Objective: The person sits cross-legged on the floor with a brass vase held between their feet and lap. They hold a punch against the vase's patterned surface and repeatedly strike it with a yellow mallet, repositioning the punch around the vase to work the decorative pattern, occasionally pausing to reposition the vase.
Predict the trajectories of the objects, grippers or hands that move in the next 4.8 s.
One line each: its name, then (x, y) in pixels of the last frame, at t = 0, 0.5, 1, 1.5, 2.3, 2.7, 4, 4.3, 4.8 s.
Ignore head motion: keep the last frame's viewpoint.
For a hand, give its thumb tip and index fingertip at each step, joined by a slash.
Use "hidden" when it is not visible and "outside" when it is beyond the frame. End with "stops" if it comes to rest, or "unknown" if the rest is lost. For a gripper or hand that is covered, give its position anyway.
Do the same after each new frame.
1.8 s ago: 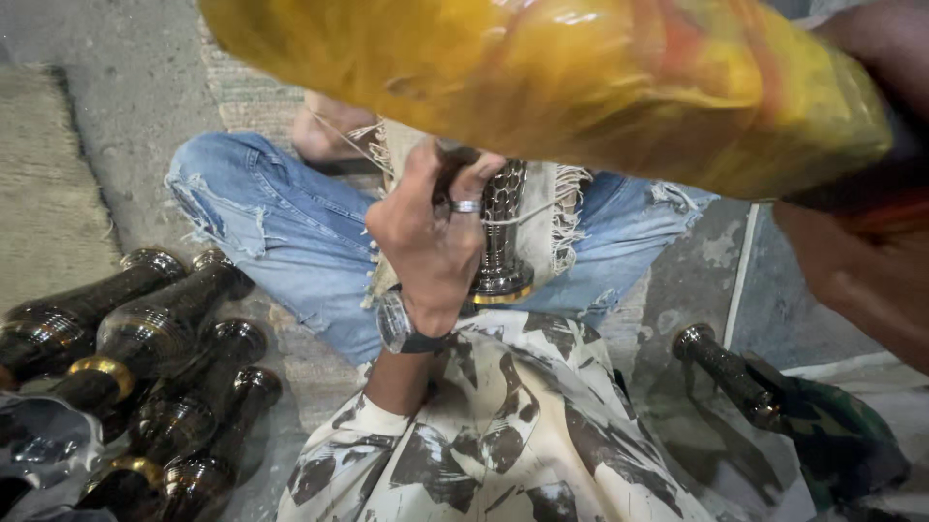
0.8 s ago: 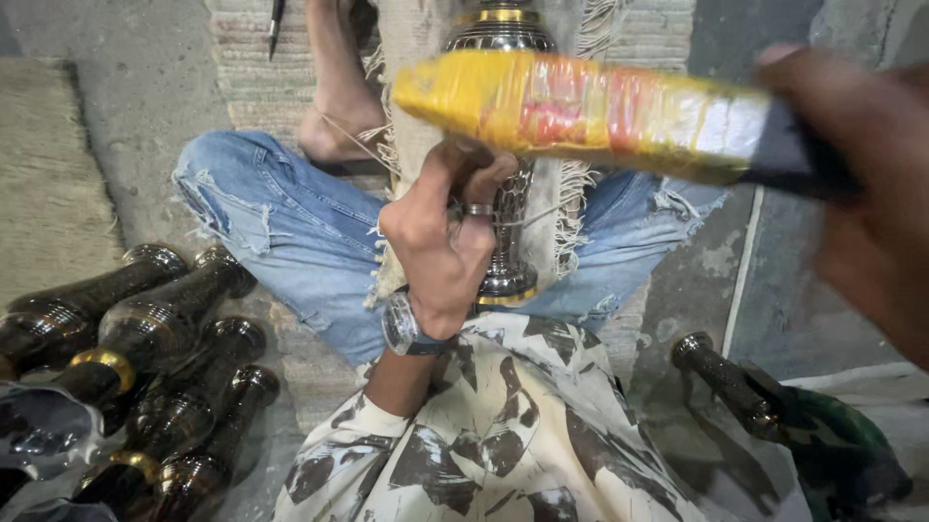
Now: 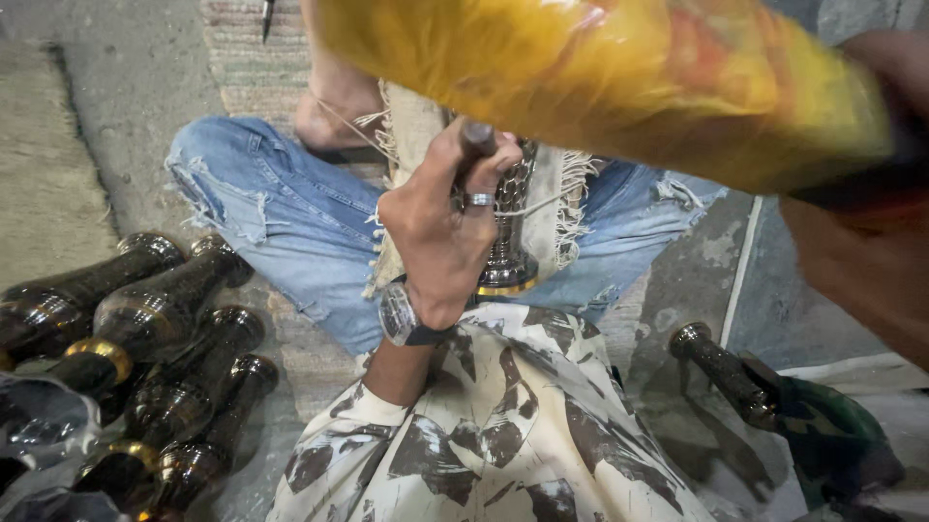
yellow tape-wrapped mallet: (639, 84) (611, 106) (598, 112) (574, 109) (591, 92) (663, 80) (890, 49) (788, 81) (667, 112)
steel punch: (472, 149) (462, 166) (462, 166) (457, 170) (468, 150) (466, 143) (418, 143) (458, 139) (449, 168)
left hand: (481, 163)/(478, 137) (474, 167)/(472, 130) (477, 166)/(480, 128) (477, 172)/(483, 127) (471, 176)/(475, 134) (482, 153)/(474, 121) (471, 148)/(434, 107) (481, 145)/(475, 108) (472, 154)/(460, 146)
right hand: (777, 182)/(773, 98) (782, 176)/(775, 90) (757, 168)/(769, 86) (775, 183)/(726, 83) (763, 187)/(746, 77) (786, 181)/(782, 87) (790, 195)/(775, 89) (801, 201)/(785, 90) (815, 200)/(803, 82)

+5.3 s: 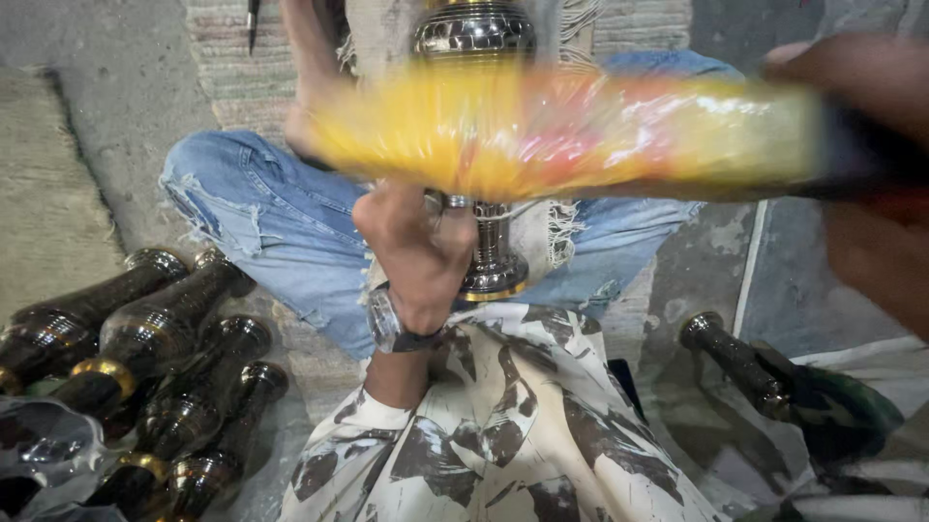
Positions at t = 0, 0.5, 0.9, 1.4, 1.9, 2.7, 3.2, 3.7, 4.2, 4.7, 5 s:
yellow tape-wrapped mallet: (617, 136) (612, 109) (610, 78) (616, 79) (614, 101) (663, 83) (875, 185) (715, 272) (657, 119) (602, 37) (589, 38)
steel punch: (439, 166) (444, 160) (447, 148) (447, 149) (446, 158) (450, 134) (312, 155) (444, 112) (498, 131) (469, 125) (471, 127)
dark patterned brass vase: (485, 203) (485, 203) (485, 203) (485, 203) (485, 203) (485, 203) (485, 203) (475, 136) (484, 162) stops
left hand: (461, 178)/(452, 152) (451, 174)/(448, 140) (466, 157)/(447, 120) (468, 150)/(455, 125) (469, 146)/(455, 113) (448, 164)/(445, 127) (364, 145)/(329, 126) (496, 137)/(466, 98) (468, 155)/(502, 87) (436, 172)/(463, 117) (435, 175)/(461, 116)
right hand: (767, 181)/(780, 73) (784, 148)/(760, 83) (783, 148)/(750, 58) (772, 130)/(752, 60) (771, 135)/(740, 73) (772, 196)/(740, 96) (745, 186)/(824, 139) (621, 231)/(658, 213) (644, 149)/(686, 124) (685, 89)/(712, 51) (689, 78)/(696, 46)

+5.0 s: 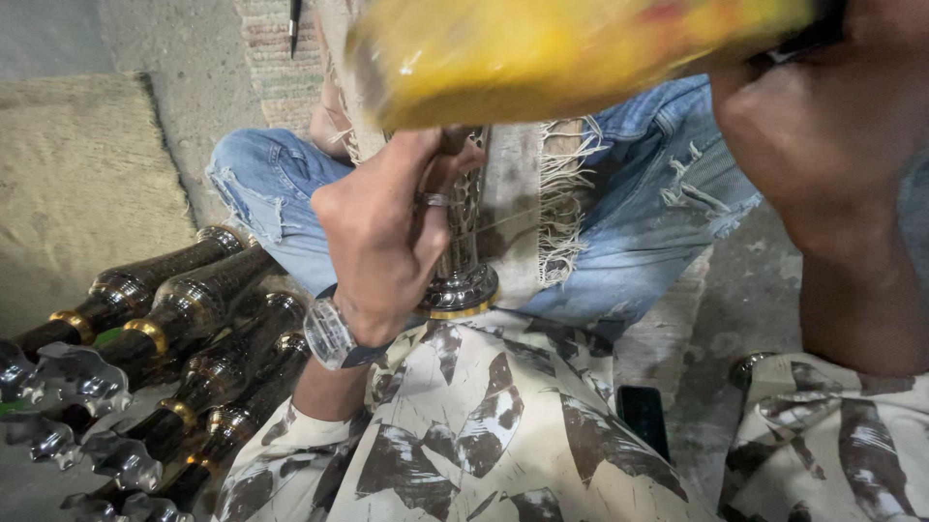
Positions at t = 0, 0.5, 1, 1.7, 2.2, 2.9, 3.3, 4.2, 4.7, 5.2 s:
yellow tape-wrapped mallet: (602, 43) (648, 35) (721, 34) (522, 52) (493, 69) (492, 70) (473, 64) (723, 46) (559, 45) (820, 74)
steel punch: (453, 141) (462, 133) (468, 128) (467, 129) hidden hidden hidden (468, 117) (470, 126) (233, 135)
left hand: (418, 186)/(437, 130) (428, 190)/(444, 131) (433, 193)/(454, 124) (429, 175)/(450, 104) (431, 178)/(457, 116) (425, 188)/(467, 131) (437, 170)/(454, 100) (430, 161)/(456, 89) (453, 154)/(470, 101) (312, 142)/(262, 112)
right hand: (721, 89)/(728, 53) (681, 69)/(679, 31) (679, 71)/(681, 38) (671, 95)/(680, 52) (678, 93)/(690, 48) (666, 79)/(671, 61) (661, 98)/(673, 77) (671, 108)/(681, 80) (648, 105)/(661, 46) (702, 121)/(789, 69)

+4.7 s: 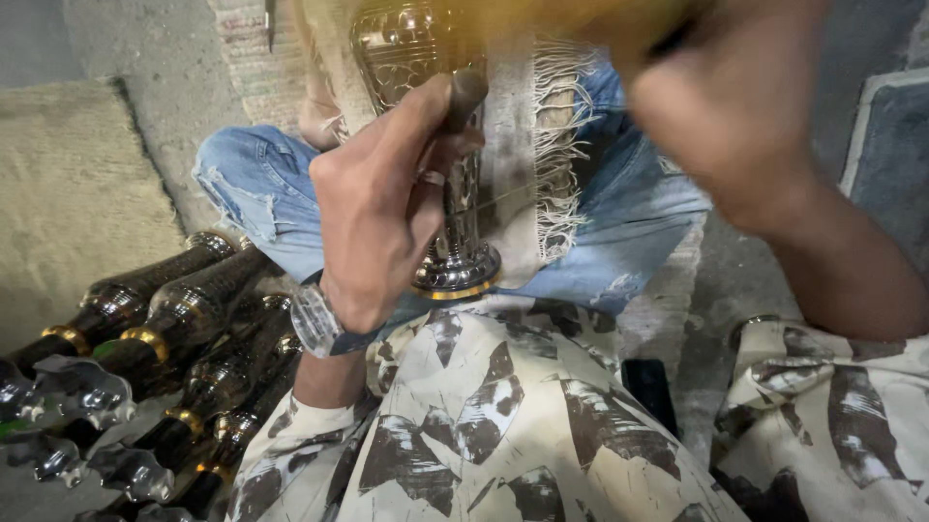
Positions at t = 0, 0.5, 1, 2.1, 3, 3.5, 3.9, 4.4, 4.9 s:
yellow tape-wrapped mallet: (544, 17) (807, 30) (804, 295) (554, 46) (532, 35) (519, 33) (521, 23) outside (591, 11)
steel punch: (462, 104) (221, 126) (405, 114) hidden hidden hidden hidden (475, 102) (493, 109)
dark patterned brass vase: (440, 133) (440, 133) (438, 133) (448, 161) stops
left hand: (445, 136)/(460, 78) (303, 129)/(250, 101) (449, 127)/(414, 79) (438, 177)/(442, 125) (440, 166)/(440, 94) (440, 157)/(453, 90) (433, 177)/(446, 95) (436, 164)/(445, 88) (469, 149)/(478, 114)
right hand: (638, 73)/(648, 11) (691, 86)/(775, 27) (677, 214)/(747, 175) (698, 96)/(743, 37) (691, 80)/(707, 33) (659, 59)/(656, 22) (663, 55)/(662, 24) (663, 51)/(668, 16) (695, 53)/(715, 12)

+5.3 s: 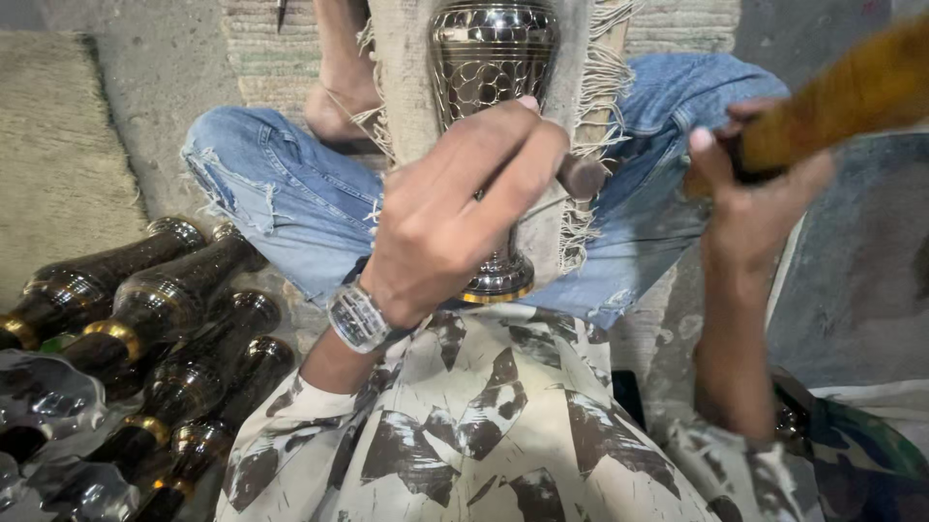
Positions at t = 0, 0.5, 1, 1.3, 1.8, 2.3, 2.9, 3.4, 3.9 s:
yellow tape-wrapped mallet: (827, 104) (800, 250) (765, 92) (747, 86) (867, 65) (728, 48) (865, 76) (700, 50) (892, 73)
steel punch: (566, 171) (439, 86) (486, 80) (510, 109) (514, 95) (518, 93) (527, 90) (530, 100) (547, 90)
left hand: (540, 162)/(559, 124) (495, 122)/(459, 76) (510, 110)/(509, 59) (461, 143)/(513, 78) (475, 133)/(504, 73) (467, 141)/(511, 66) (489, 125)/(515, 64) (505, 123)/(530, 64) (487, 144)/(523, 65)
right hand: (688, 137)/(742, 113) (676, 191)/(732, 165) (670, 171)/(696, 153) (729, 137)/(791, 90) (798, 116)/(830, 69) (798, 129)/(817, 91) (811, 131)/(805, 86) (822, 116)/(825, 94) (818, 96)/(827, 77)

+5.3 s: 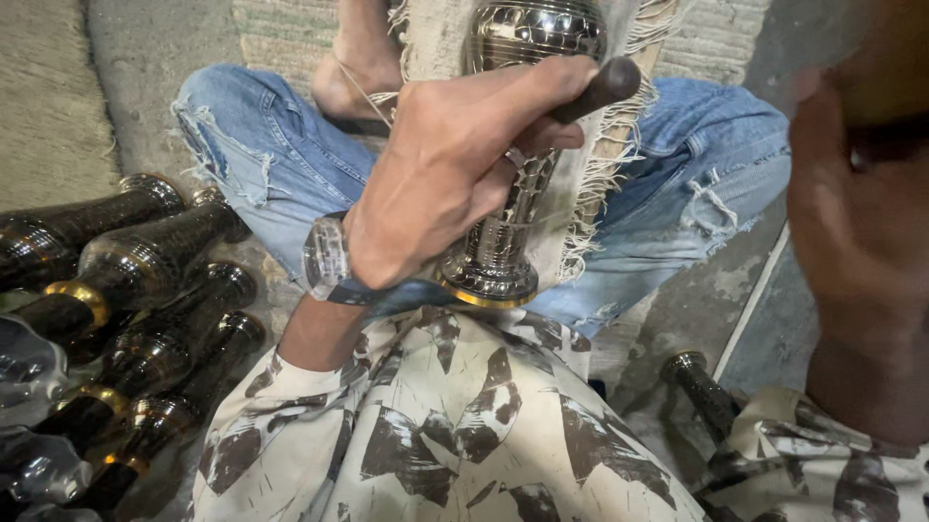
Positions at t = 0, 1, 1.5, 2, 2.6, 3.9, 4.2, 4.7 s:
yellow tape-wrapped mallet: (885, 80) (777, 53) (856, 49) (882, 90) (671, 59) (869, 85) (860, 104) (877, 122)
steel punch: (589, 94) (588, 97) (588, 93) (587, 91) (566, 110) (577, 98) (576, 104) (577, 93)
left hand: (542, 128)/(577, 75) (529, 141)/(574, 75) (516, 116)/(603, 61) (487, 151)/(569, 75) (496, 135)/(562, 85) (525, 126)/(563, 86) (509, 129)/(555, 89) (492, 120)/(555, 74)
right hand: (801, 118)/(838, 66) (808, 140)/(833, 84) (795, 131)/(827, 84) (794, 130)/(807, 97) (776, 120)/(802, 97) (808, 126)/(824, 90) (799, 163)/(809, 139) (801, 149)/(816, 116)

